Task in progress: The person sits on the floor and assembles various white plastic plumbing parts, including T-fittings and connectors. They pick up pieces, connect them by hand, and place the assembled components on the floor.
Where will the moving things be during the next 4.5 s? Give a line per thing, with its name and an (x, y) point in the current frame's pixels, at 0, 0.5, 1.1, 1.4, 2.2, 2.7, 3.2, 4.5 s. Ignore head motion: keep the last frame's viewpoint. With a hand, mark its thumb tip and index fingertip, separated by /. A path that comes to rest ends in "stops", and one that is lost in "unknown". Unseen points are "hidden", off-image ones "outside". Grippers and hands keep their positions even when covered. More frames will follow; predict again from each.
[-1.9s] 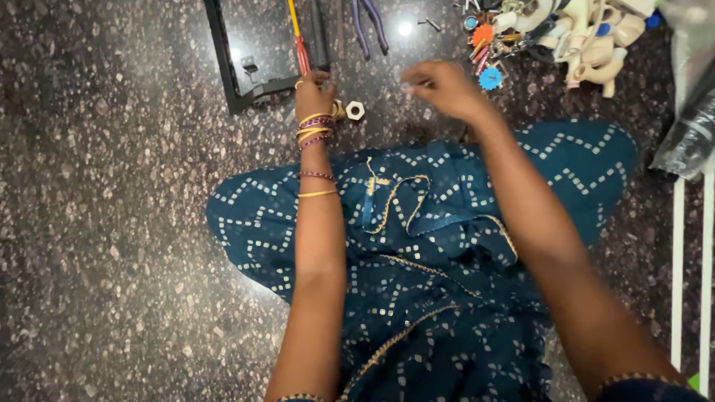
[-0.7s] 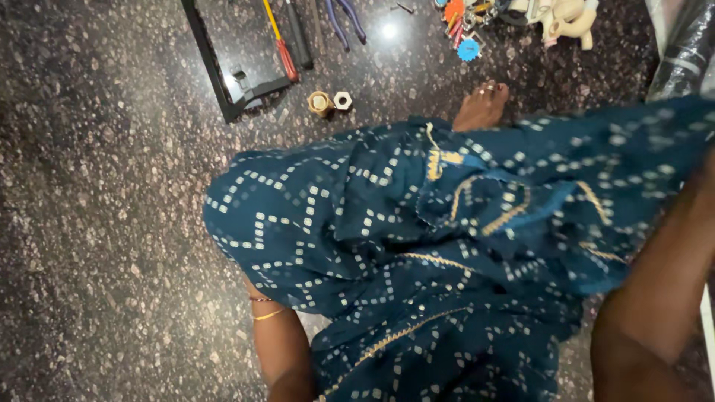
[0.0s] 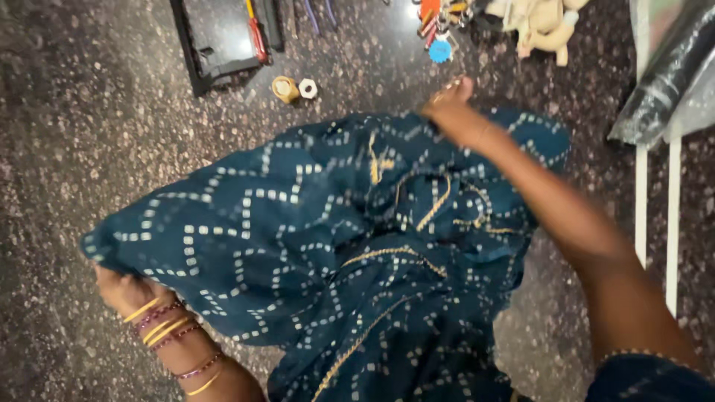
cream tap body with white spindle: (552, 40) (552, 40) (552, 40) (552, 40) (557, 30) (379, 60) (354, 79) (334, 80)
left hand: (109, 250)/(120, 232) (328, 112)/(327, 99) (395, 139)/(392, 129) (381, 142)/(383, 134) (382, 142)/(391, 124) (379, 127)/(382, 113) (371, 118)/(369, 106) (365, 116)/(361, 103)
right hand: (438, 118)/(425, 113) (417, 186)/(399, 182) (424, 147)/(410, 135) (501, 74)/(499, 56) (558, 37)/(560, 22) (402, 66)/(394, 50) (376, 87)/(380, 76) outside

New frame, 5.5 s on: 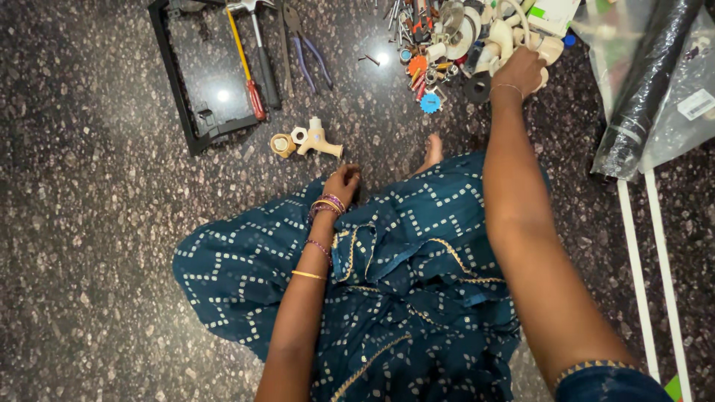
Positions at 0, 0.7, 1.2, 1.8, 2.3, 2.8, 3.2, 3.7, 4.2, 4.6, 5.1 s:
yellow tap knob: (281, 145) (281, 145) (281, 145) (281, 145) (281, 145) (281, 145) (281, 145) (280, 146) (297, 149) (292, 158) (295, 159)
ivory plastic tap body: hidden (511, 49) (379, 121) (353, 134) (331, 123) (321, 142) (324, 145) (329, 149) (331, 139) (314, 157) (308, 162)
left hand: (357, 175)/(356, 168) (357, 177)/(357, 169) (358, 178)/(358, 169) (358, 180)/(358, 170) (359, 177)/(357, 168) (360, 178)/(355, 173) (355, 174)/(352, 170) (269, 134)/(259, 139) (296, 144)/(282, 145) (289, 149)/(292, 143) (290, 151)/(292, 145)
right hand: (511, 65)/(517, 59) (540, 19)/(540, 18) (387, 109)/(383, 104) (372, 131)/(372, 125) (340, 136)/(347, 129) (333, 156)/(333, 145) (339, 161)/(342, 153) (343, 166)/(349, 157) (345, 153)/(340, 152) (332, 168)/(336, 151) (326, 172)/(315, 154)

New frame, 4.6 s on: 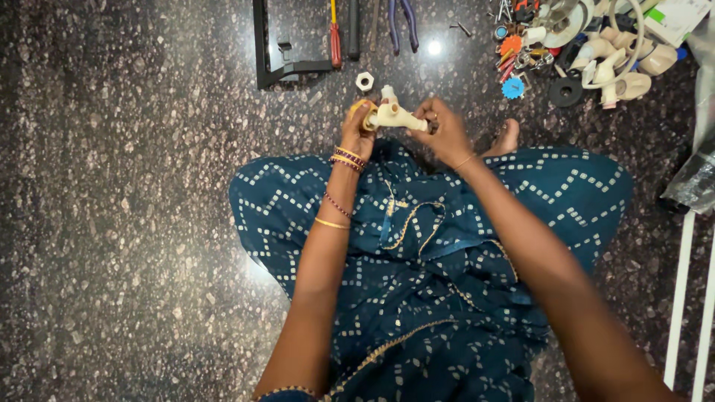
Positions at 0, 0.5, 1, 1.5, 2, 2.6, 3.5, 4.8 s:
yellow tap knob: (363, 115) (368, 116) (371, 121) (387, 113) (380, 124) (402, 119) (393, 115) (396, 118)
ivory plastic tap body: (394, 116) (390, 119) (396, 119) (411, 111) (400, 119) (421, 109) (436, 91) (419, 108)
left hand: (364, 105)/(367, 99) (367, 105)/(369, 101) (372, 111)/(371, 111) (383, 119)/(382, 97) (368, 111)/(380, 113) (413, 126)/(401, 104) (386, 116)/(390, 96) (402, 127)/(398, 104)
right hand: (410, 133)/(418, 116) (405, 134)/(400, 112) (403, 140)/(401, 112) (421, 123)/(412, 127) (408, 130)/(409, 111) (431, 110)/(427, 122) (456, 88)/(448, 106) (422, 121)/(427, 103)

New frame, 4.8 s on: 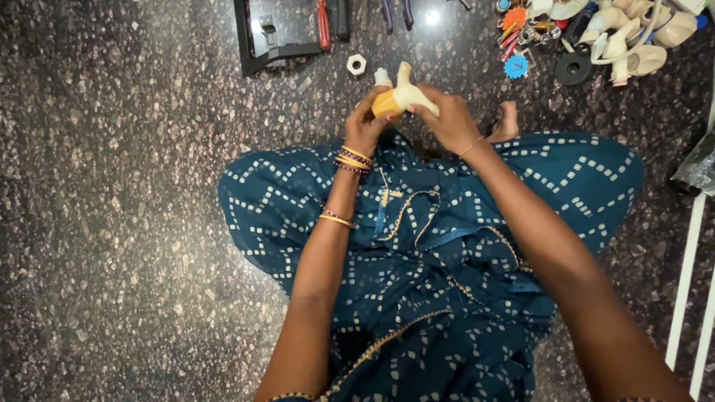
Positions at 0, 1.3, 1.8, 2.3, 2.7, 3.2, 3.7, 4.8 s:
yellow tap knob: (385, 105) (328, 115) (333, 110) (344, 105) (352, 105) stops
cream tap body with white spindle: (382, 79) (383, 99) (391, 98) (383, 96) (390, 94) stops
ivory plastic tap body: (408, 95) (327, 92) (335, 94) (339, 86) (347, 85) stops
ivory tap body with pink threaded end: (617, 47) (617, 47) (617, 47) (617, 47) (617, 47) (617, 44) (602, 65) (419, 128)
cream tap knob: (647, 60) (647, 60) (647, 60) (647, 60) (647, 60) (625, 75) (608, 86) (601, 109)
left hand: (392, 114)/(387, 89) (327, 101)/(324, 104) (319, 107)/(328, 108) (338, 106)/(331, 103) (335, 110)/(327, 98) (343, 100)/(345, 90) (348, 99)/(350, 89) (399, 108)/(418, 98)
right hand: (412, 108)/(418, 87) (410, 122)/(395, 101) (404, 126)/(402, 119) (403, 130)/(378, 116) (570, 18)/(571, 4) (622, 54)/(632, 37) (587, 69)/(606, 69) (434, 130)/(431, 143)

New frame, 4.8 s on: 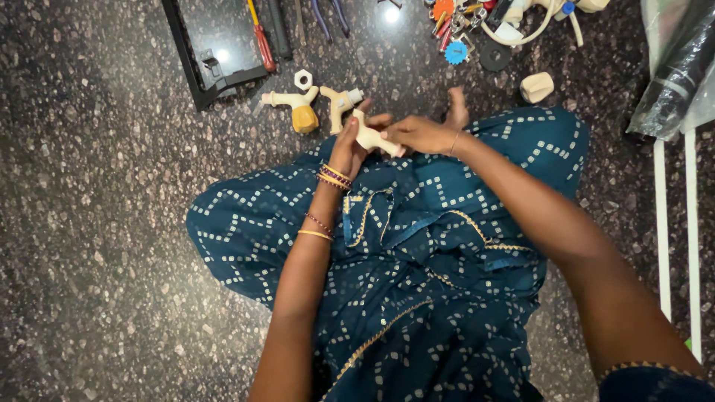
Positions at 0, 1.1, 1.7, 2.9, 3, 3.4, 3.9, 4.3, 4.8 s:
cream tap body with white spindle: (340, 103) (340, 103) (340, 103) (340, 103) (340, 103) (342, 109) (364, 124) (364, 130) (365, 131)
ivory tap body with pink threaded end: (372, 136) (336, 135) (331, 131) (271, 129) (268, 130) (278, 130) stops
cream tap knob: (536, 87) (483, 80) (384, 112) (389, 117) (390, 115) (388, 115) (381, 119) (373, 134) (373, 134)
left hand: (350, 120)/(367, 106) (315, 117)/(323, 105) (308, 120)/(319, 101) (290, 125)/(265, 113) (295, 121)/(267, 111) (352, 115)/(352, 92) (371, 133)/(366, 91) (376, 137)/(362, 91) (378, 138)/(356, 93)
right hand: (385, 135)/(387, 148) (481, 76)/(495, 64) (406, 111)/(379, 86) (398, 127)/(393, 101) (400, 125)/(395, 97) (398, 123)/(388, 96) (392, 125)/(378, 102) (384, 141)/(366, 120) (380, 149)/(369, 120)

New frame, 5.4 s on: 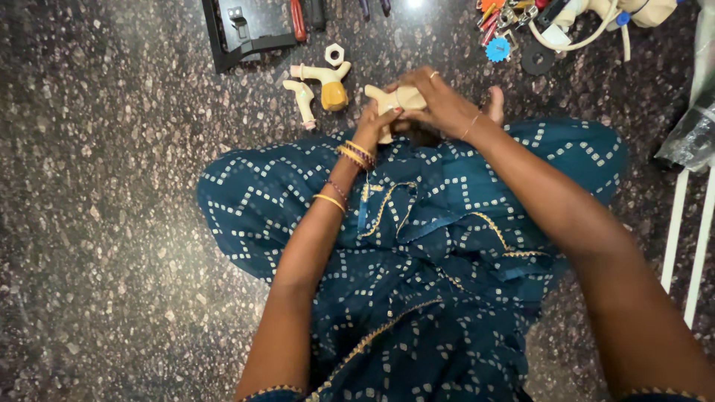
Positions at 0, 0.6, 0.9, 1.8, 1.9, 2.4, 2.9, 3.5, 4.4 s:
cream tap knob: (411, 98) (407, 100) (420, 111) (411, 114) (413, 118) (413, 103) (407, 105) stops
left hand: (393, 109)/(394, 96) (386, 100)/(391, 95) (403, 105)/(399, 93) (380, 99)/(383, 109) (381, 100)/(383, 109) (383, 99)/(381, 106) (369, 91)/(385, 110) (368, 95)/(375, 103) (369, 90)/(381, 101)
right hand: (403, 119)/(396, 85) (397, 115)/(400, 85) (410, 92)/(416, 110) (397, 103)/(407, 112) (399, 98)/(408, 119) (400, 116)/(397, 108) (400, 128)/(377, 107) (403, 128)/(391, 98) (407, 120)/(401, 92)

